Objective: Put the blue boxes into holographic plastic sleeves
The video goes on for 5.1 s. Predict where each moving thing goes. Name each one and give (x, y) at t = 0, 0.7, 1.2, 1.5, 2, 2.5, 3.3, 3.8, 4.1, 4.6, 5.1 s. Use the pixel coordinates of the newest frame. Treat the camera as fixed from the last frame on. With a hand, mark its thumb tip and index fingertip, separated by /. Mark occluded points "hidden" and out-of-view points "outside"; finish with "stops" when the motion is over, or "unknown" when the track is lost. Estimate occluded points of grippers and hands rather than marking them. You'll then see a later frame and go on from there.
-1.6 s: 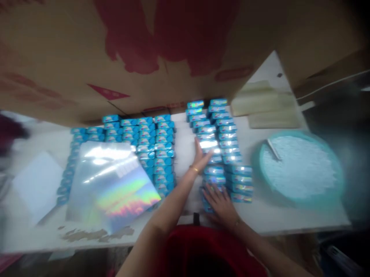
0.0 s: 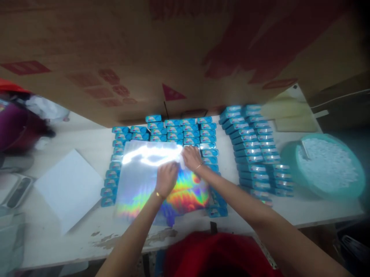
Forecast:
holographic sticker strip: (180, 158) (199, 136) (210, 115) (209, 117) (207, 118) stops
holographic sticker strip: hidden hidden hidden hidden hidden hidden (176, 157) (179, 156) (198, 142) (212, 123) (209, 125)
left hand: (176, 170)/(179, 169) (193, 135)/(189, 138) (204, 116)/(204, 118) (204, 117)/(203, 119) (202, 123)/(206, 118) (182, 147)/(182, 144) (173, 165)/(176, 161) (174, 156)/(168, 159) (192, 140)/(190, 143) (207, 122)/(208, 124) (207, 124)/(207, 119)
right hand: (182, 152)/(182, 155) (208, 132)/(208, 138) (217, 112)/(218, 118) (216, 115)/(216, 120) (215, 123)/(208, 120) (209, 134)/(205, 128) (181, 154)/(179, 156) (190, 149)/(182, 157) (207, 138)/(208, 144) (220, 121)/(220, 125) (220, 127)/(218, 122)

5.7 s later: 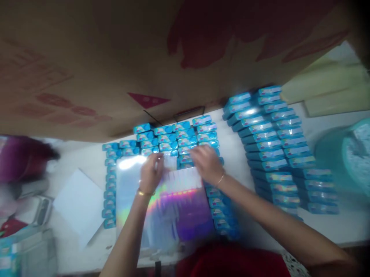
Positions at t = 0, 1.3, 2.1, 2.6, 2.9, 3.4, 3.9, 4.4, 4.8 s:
holographic sticker strip: hidden (187, 171) (211, 135) (209, 135) stops
holographic sticker strip: hidden hidden hidden hidden hidden hidden (160, 182) (164, 192) (196, 171)
left hand: (165, 159)/(167, 155) (179, 172)/(176, 174) (207, 135)/(206, 136) (206, 144)/(211, 135) (197, 147)/(201, 139) (153, 181)/(158, 174) (155, 194)/(160, 188) (157, 194)/(153, 194) (190, 173)/(186, 174)
right hand: (195, 157)/(188, 151) (193, 170)/(195, 175) (220, 132)/(219, 134) (223, 146)/(214, 135) (227, 147)/(219, 137) (164, 181)/(163, 182) (166, 179)/(164, 181) (171, 193)/(174, 192) (210, 168)/(204, 175)

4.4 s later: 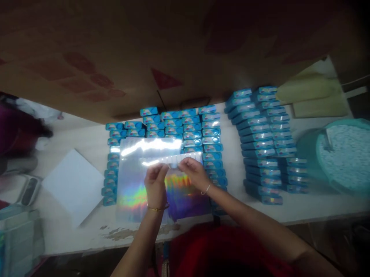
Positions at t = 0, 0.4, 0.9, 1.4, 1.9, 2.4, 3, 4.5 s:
holographic sticker strip: (173, 165) (202, 149) (217, 129) (214, 130) stops
holographic sticker strip: hidden hidden hidden hidden hidden hidden (159, 173) (214, 137)
left hand: (167, 166)/(162, 167) (198, 149)/(194, 151) (212, 129)/(211, 131) (210, 130)/(208, 128) (204, 138)/(209, 132) (153, 164)/(156, 159) (153, 183)/(154, 181) (209, 139)/(206, 136)
right hand: (181, 165)/(181, 167) (216, 147)/(209, 154) (228, 127)/(227, 133) (225, 129)/(223, 131) (226, 140)/(221, 132) (167, 171)/(161, 163) (167, 171)/(161, 162) (224, 138)/(222, 137)

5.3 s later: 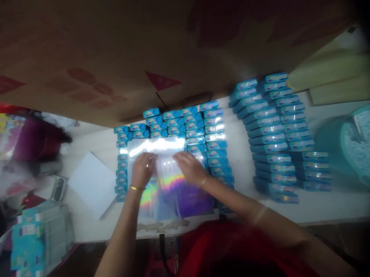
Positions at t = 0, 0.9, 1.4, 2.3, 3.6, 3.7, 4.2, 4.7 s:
holographic sticker strip: hidden (156, 176) (179, 173) (220, 142) (218, 145) stops
holographic sticker strip: hidden hidden hidden hidden (155, 170) (155, 172) (138, 199) (215, 170)
left hand: (156, 159)/(158, 155) (151, 186)/(153, 185) (173, 174)/(170, 176) (216, 143)/(215, 144) (150, 170)/(153, 165) (149, 171)/(152, 166) (131, 206)/(127, 207) (204, 169)/(202, 171)
right hand: (183, 163)/(174, 158) (169, 171)/(162, 166) (187, 172)/(188, 177) (230, 141)/(228, 144) (164, 173)/(156, 168) (165, 173)/(157, 168) (159, 176)/(155, 173) (222, 167)/(223, 173)

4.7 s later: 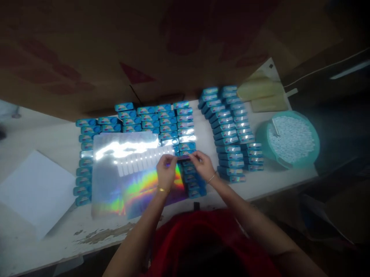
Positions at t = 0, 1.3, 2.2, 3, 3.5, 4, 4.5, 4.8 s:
holographic sticker sheet: (150, 181) (150, 181) (155, 185) (148, 196) (132, 210) (131, 206) (132, 190) (127, 185)
holographic sticker strip: (183, 157) (190, 145) stops
left hand: (175, 158)/(173, 161) (185, 155)/(189, 147) (126, 190)/(118, 184) (114, 202)/(114, 204) (94, 215)/(90, 208) (91, 181)/(88, 187) (129, 174)/(129, 175) (134, 162)/(135, 164)
right hand: (190, 155)/(191, 161) (200, 152)/(194, 145) unknown

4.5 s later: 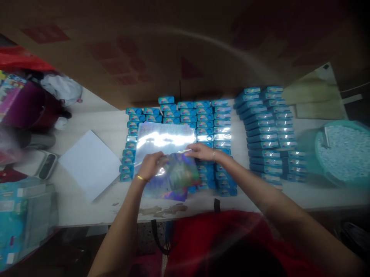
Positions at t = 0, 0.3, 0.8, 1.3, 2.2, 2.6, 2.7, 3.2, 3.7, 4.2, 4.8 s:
holographic sticker sheet: (171, 174) (166, 169) (166, 167) (167, 163) (171, 164) (171, 164) (171, 164) (171, 164) (167, 165) stops
holographic sticker strip: hidden hidden (183, 147) (193, 156) (230, 149) (227, 149) (228, 149) (226, 150) stops
left hand: (170, 159)/(168, 160) (174, 150)/(173, 151) (182, 145)/(184, 144) (189, 155)/(184, 156) (225, 149)/(223, 151) (222, 151)/(220, 146) (220, 154)/(223, 148) (190, 146)/(190, 139) (178, 148)/(180, 142) (178, 147)/(177, 143) (179, 150)/(181, 146)
right hand: (183, 156)/(188, 156) (183, 145)/(188, 150) (184, 140)/(188, 147) (201, 139)/(193, 146) (238, 149)/(237, 153) (237, 151)/(234, 147) (239, 153)/(233, 147) (217, 154)/(210, 145) (185, 161)/(182, 151) stops

